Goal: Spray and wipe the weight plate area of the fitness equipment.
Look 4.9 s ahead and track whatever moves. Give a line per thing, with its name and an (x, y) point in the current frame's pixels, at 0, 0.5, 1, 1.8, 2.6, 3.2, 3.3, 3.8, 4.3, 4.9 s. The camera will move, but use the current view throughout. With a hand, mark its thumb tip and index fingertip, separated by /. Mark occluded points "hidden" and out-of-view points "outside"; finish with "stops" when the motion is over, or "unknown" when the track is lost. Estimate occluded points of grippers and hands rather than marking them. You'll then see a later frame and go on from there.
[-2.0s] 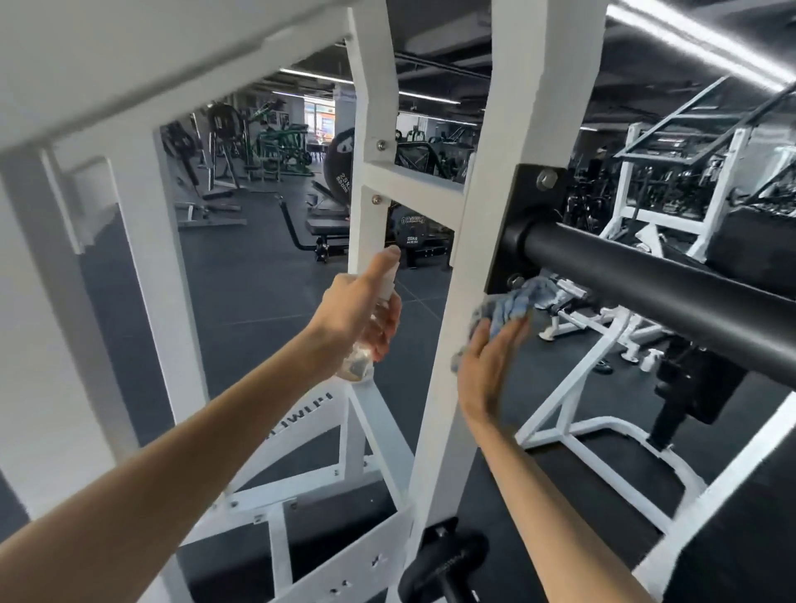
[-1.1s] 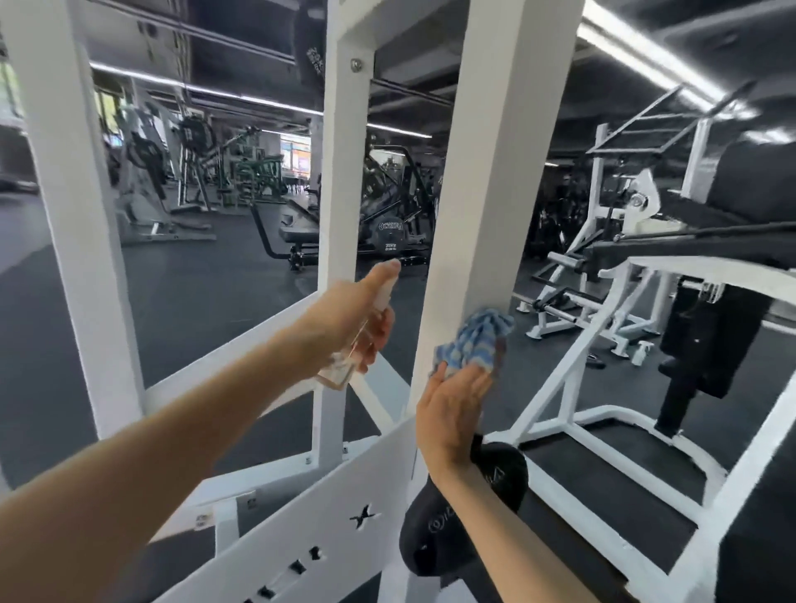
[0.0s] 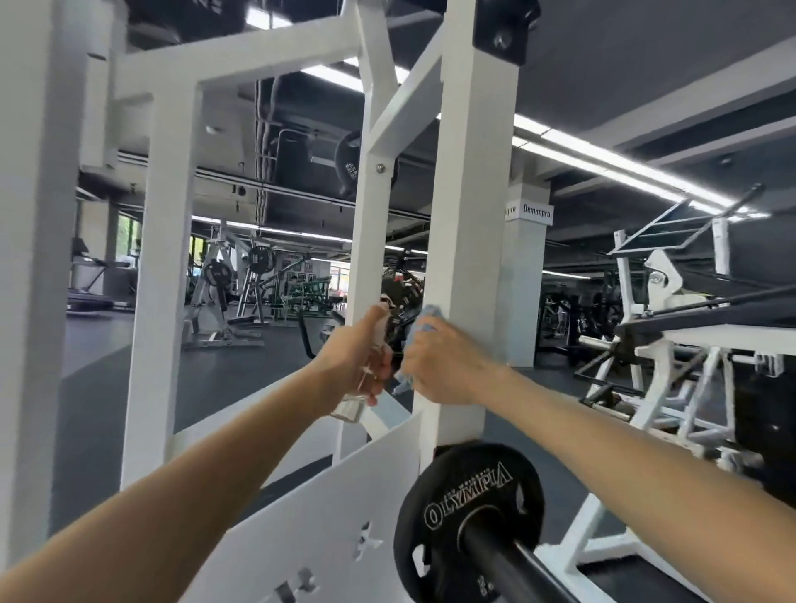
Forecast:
small clear spray bottle: (362, 374) (398, 367) (371, 385) (325, 451) outside outside outside outside outside outside
blue and white striped cloth: (419, 333) (481, 289) (430, 345) (448, 317) outside outside (226, 560) (383, 497) (386, 568) (322, 601)
left hand: (389, 305)/(390, 359) (433, 291)/(431, 335) (400, 313)/(399, 359) (353, 372)/(348, 427) (80, 505)/(61, 600) (135, 548)/outside (151, 548)/outside (225, 583)/outside (226, 598)/outside outside
right hand: (417, 362)/(435, 376) (487, 288)/(485, 252) (423, 374)/(426, 384) (437, 360)/(441, 299) outside outside (229, 596)/(192, 560) (367, 535)/(397, 494) outside/(397, 566) outside/(334, 591)

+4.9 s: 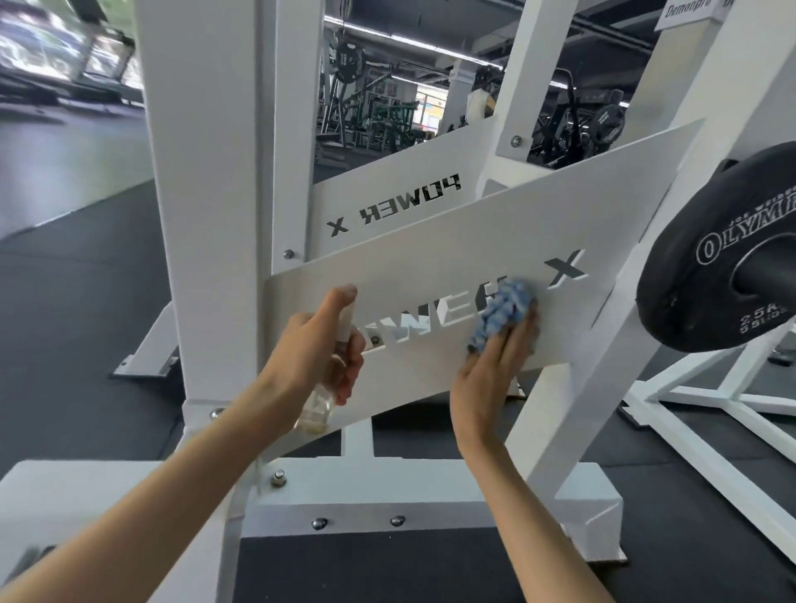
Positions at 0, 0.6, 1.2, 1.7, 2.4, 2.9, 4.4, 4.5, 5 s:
small clear spray bottle: (328, 373) (177, 409) (98, 400) (90, 384) outside hidden outside outside outside
blue and white striped cloth: (501, 313) (300, 336) (224, 391) (228, 331) (161, 456) (134, 497) (172, 506) outside (75, 545)
left hand: (354, 290)/(352, 357) (210, 310)/(210, 384) (81, 286)/(124, 359) (59, 256)/(117, 339) (129, 520)/outside outside outside outside outside
right hand: (485, 349)/(518, 306) (309, 362)/(282, 319) (222, 417)/(211, 408) (212, 364)/(184, 353) (185, 465)/(176, 437) (160, 512)/(140, 484) (99, 585)/(134, 566) outside (74, 562)/(64, 550)

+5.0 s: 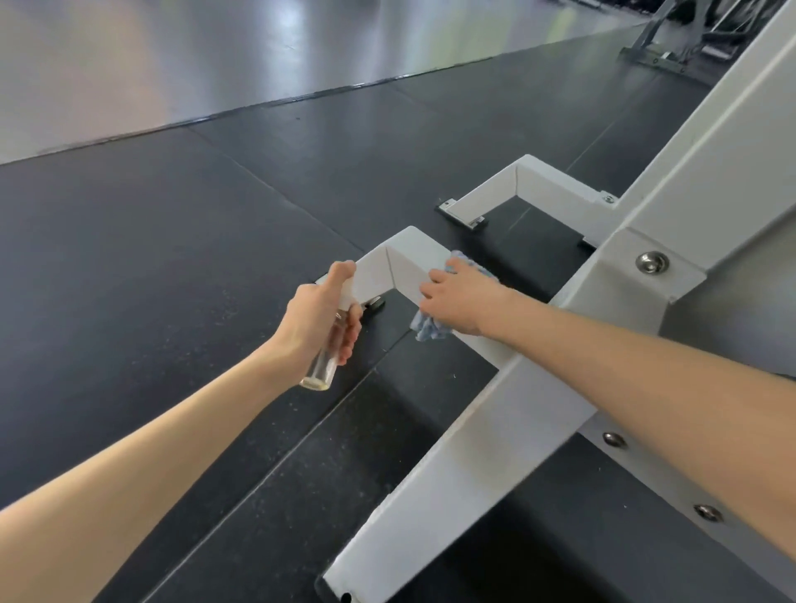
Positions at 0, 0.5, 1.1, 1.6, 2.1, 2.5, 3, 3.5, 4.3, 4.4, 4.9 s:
small clear spray bottle: (330, 339) (310, 314) (277, 325) (318, 338) (375, 363) (416, 405) (437, 487) (471, 502) (582, 541) (599, 534) (621, 508)
blue and white striped cloth: (443, 305) (385, 261) (362, 279) (469, 346) (479, 302) (450, 444) (643, 366) (508, 499) (609, 374) (639, 400) (795, 511)
left hand: (357, 270)/(352, 322) (335, 256)/(330, 300) (297, 269)/(293, 308) (344, 276)/(338, 320) (415, 295)/(400, 347) (468, 332)/(452, 390) (507, 398)/(477, 470) (531, 414)/(507, 495) (668, 458)/(626, 536) (674, 460)/(635, 529) (660, 462)/(644, 501)
right hand: (441, 315)/(432, 303) (384, 274)/(380, 277) (360, 301)/(353, 292) (483, 360)/(465, 366) (506, 301)/(464, 310) (467, 470)/(442, 449) (649, 375)/(649, 347) (474, 498)/(515, 475) (600, 403)/(609, 370) (639, 435)/(647, 405) (776, 536)/outside

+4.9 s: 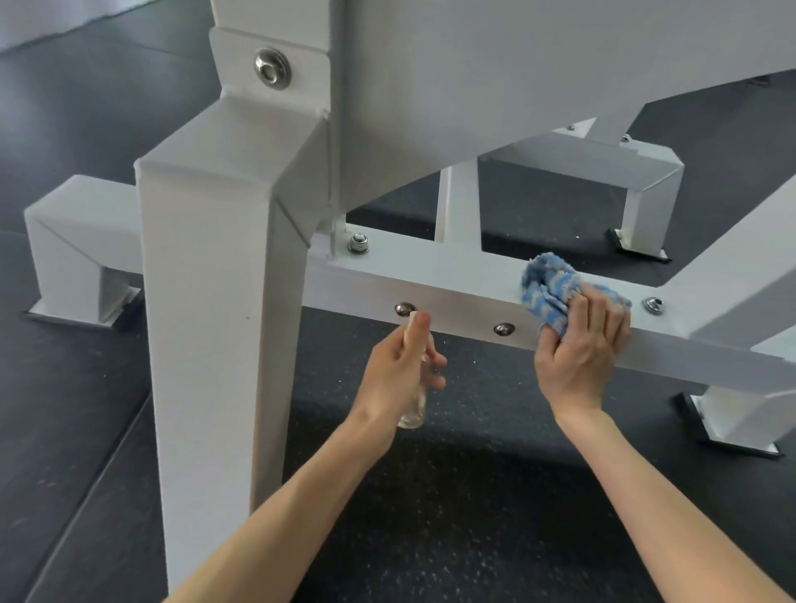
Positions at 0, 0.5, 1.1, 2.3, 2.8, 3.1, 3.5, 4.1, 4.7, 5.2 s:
small clear spray bottle: (415, 375) (416, 361) (360, 393) (507, 352) (525, 300) (599, 290) (600, 288) (686, 350) (693, 344) (749, 311)
blue and white striped cloth: (560, 291) (559, 295) (334, 268) (528, 270) (612, 285) (560, 324) (608, 336) outside outside (654, 364)
left hand: (427, 309)/(438, 356) (429, 321)/(432, 378) (384, 350)/(382, 426) (538, 255)/(530, 340) (577, 203)/(558, 284) (657, 192)/(635, 274) (677, 200)/(635, 277) (743, 267)/(722, 336) (753, 267)/(730, 338) outside
right hand: (555, 321)/(570, 299) (554, 323)/(569, 303) (340, 308)/(304, 291) (536, 289)/(537, 271) (596, 325)/(616, 300) (535, 344)/(531, 304) (596, 363)/(610, 319) (753, 375)/outside (774, 421)/(781, 423) (621, 382)/(680, 342)

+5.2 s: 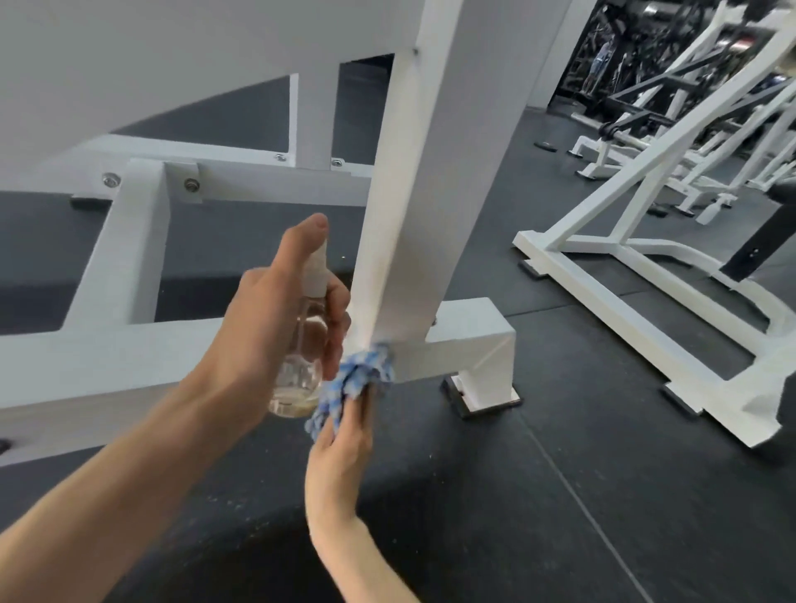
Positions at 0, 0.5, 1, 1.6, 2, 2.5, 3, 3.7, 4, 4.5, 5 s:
small clear spray bottle: (303, 338) (247, 317) (185, 192) (109, 211) (226, 253) (170, 102) hidden hidden hidden hidden hidden
blue and white striped cloth: (352, 383) (438, 285) (369, 268) (390, 289) (453, 282) (457, 167) outside hidden hidden hidden hidden
left hand: (331, 225)/(343, 321) (292, 184)/(288, 295) outside/(239, 163) outside/(185, 174) (322, 73)/(282, 234) outside/(244, 44) unknown
right hand: (333, 411)/(362, 355) (407, 303)/(440, 262) (352, 291)/(325, 275) (374, 339)/(358, 322) (431, 283)/(446, 271) (415, 225)/(454, 136) outside unknown

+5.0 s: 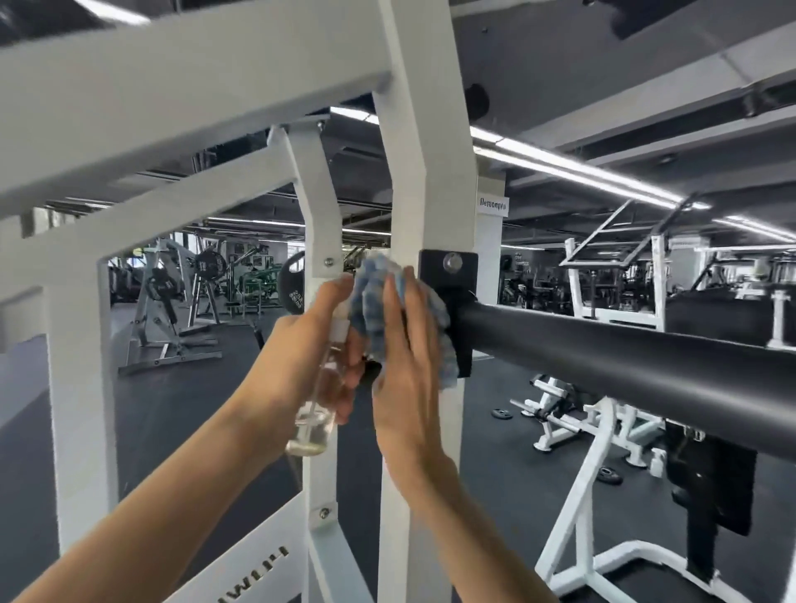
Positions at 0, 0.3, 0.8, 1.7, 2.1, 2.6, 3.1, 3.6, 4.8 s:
small clear spray bottle: (322, 385) (319, 283) (398, 174) (470, 70) (498, 21) outside outside outside outside
blue and white striped cloth: (396, 317) (435, 205) (446, 112) (453, 166) (496, 11) outside outside outside outside
left hand: (358, 278)/(358, 368) (365, 183)/(360, 268) (439, 74)/(436, 151) outside/(507, 45) outside/(526, 6) outside outside outside outside
right hand: (400, 351)/(397, 278) (411, 224)/(450, 166) (438, 136)/(440, 67) (459, 190)/(419, 169) (470, 15)/outside outside outside outside outside

